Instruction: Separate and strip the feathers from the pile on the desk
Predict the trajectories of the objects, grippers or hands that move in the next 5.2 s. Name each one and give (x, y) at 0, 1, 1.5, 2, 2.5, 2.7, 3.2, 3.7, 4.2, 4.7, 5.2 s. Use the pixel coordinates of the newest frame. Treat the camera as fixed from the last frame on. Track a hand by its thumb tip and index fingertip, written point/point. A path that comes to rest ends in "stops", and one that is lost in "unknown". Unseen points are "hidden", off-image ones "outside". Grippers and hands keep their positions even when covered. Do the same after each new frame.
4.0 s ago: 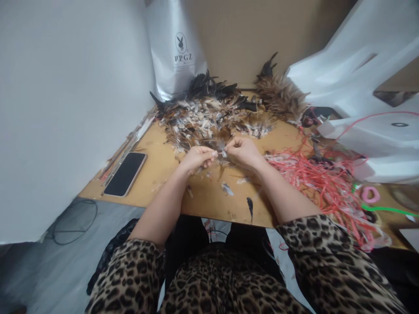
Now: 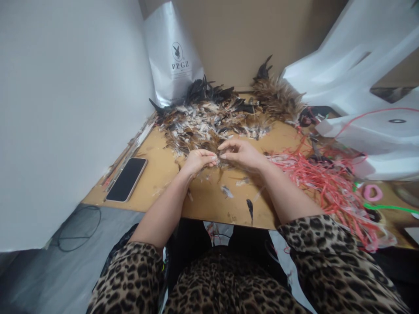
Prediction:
right hand: (222, 157)/(219, 151) (223, 160)/(217, 160) (222, 159)/(218, 161) (222, 159)/(219, 160) (220, 156)/(219, 159) (219, 158)/(219, 160) (219, 157)/(216, 158) (217, 158)/(215, 160) (217, 157)/(214, 156) (218, 156)/(215, 158) (218, 155)/(217, 158)

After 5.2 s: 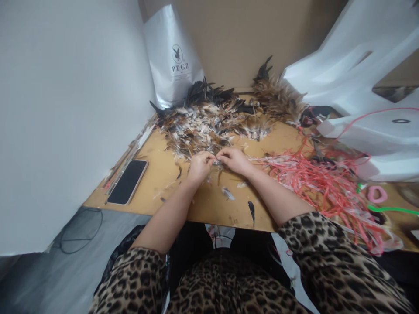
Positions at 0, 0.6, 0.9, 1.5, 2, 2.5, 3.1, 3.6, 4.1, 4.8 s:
bunch of brown feathers: (216, 160) (219, 159) (219, 159) (220, 148) (221, 145) (218, 144) (218, 144) (267, 114) (283, 112) (282, 102)
left hand: (213, 159)/(216, 159) (211, 161)/(214, 161) (214, 162)/(214, 161) (215, 154)/(211, 150) (219, 156)/(214, 154) (219, 153)/(214, 154) (217, 152)/(213, 153) (214, 151)/(215, 148) (208, 148)/(209, 145) (202, 146)/(203, 144)
right hand: (219, 157)/(218, 160) (225, 153)/(225, 157) (225, 152)/(226, 156) (228, 145)/(228, 145) (220, 152)/(223, 154) (218, 153)/(221, 155) (218, 154)/(219, 155) (265, 120)/(266, 123) (276, 132)/(275, 134) (273, 130)/(270, 127)

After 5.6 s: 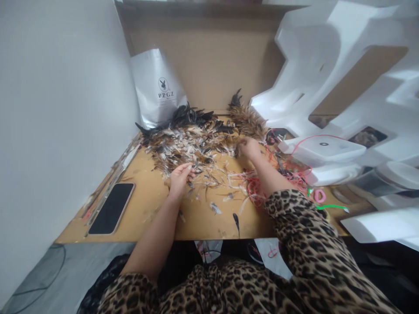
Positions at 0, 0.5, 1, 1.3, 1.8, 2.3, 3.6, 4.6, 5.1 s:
small tuft of tan and white feathers: hidden hidden hidden hidden (196, 163) (184, 161) (196, 169) stops
left hand: (191, 167)/(192, 165) (178, 163)/(180, 162) (166, 162)/(169, 162) (164, 161)/(168, 162) (158, 162)/(161, 163) (159, 162)/(162, 163) (177, 162)/(177, 162) (183, 164)/(184, 163) (193, 173)/(193, 172)
right hand: (242, 145)/(240, 142) (230, 145)/(228, 145) (195, 172)/(193, 168) (190, 171)/(192, 167) (195, 165)/(194, 162) (184, 163)/(184, 160) (199, 172)/(196, 169) (198, 166)/(200, 168) (200, 165)/(203, 166)

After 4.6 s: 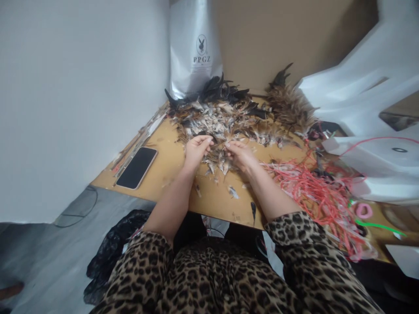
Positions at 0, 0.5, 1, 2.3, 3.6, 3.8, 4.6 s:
left hand: (211, 138)/(211, 139) (219, 151)/(218, 150) (220, 146)/(220, 145) (222, 149)/(222, 149) (223, 150)/(223, 152) (224, 152)/(224, 153) (221, 148)/(220, 148)
right hand: (226, 144)/(227, 147) (229, 143)/(231, 146) (234, 139)/(236, 144) (226, 145)/(227, 148) (224, 145)/(221, 147) (223, 146)/(222, 149) (230, 163)/(233, 164)

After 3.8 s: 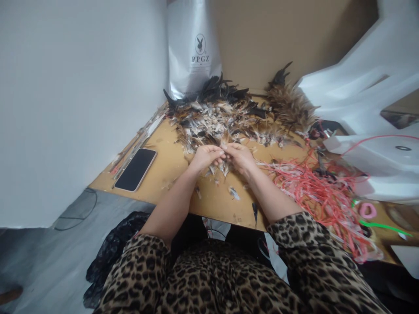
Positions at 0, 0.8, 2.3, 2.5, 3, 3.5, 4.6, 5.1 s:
small tuft of tan and white feathers: (225, 142) (224, 149) (227, 146) (227, 149) (229, 148) (234, 154) (231, 152) (228, 152)
left hand: (225, 152)/(224, 154) (221, 148)/(220, 149) (228, 155)/(229, 156) (229, 157)/(229, 158) (229, 158)/(227, 159) (232, 164)/(229, 164) (228, 157)/(228, 156) (226, 153)/(224, 153)
right hand: (224, 147)/(223, 150) (230, 163)/(234, 165) (232, 154)/(231, 155) (232, 155)/(230, 156) (244, 149)/(241, 145) (244, 152)/(241, 155) (247, 144)/(245, 146) (238, 150)/(236, 151)

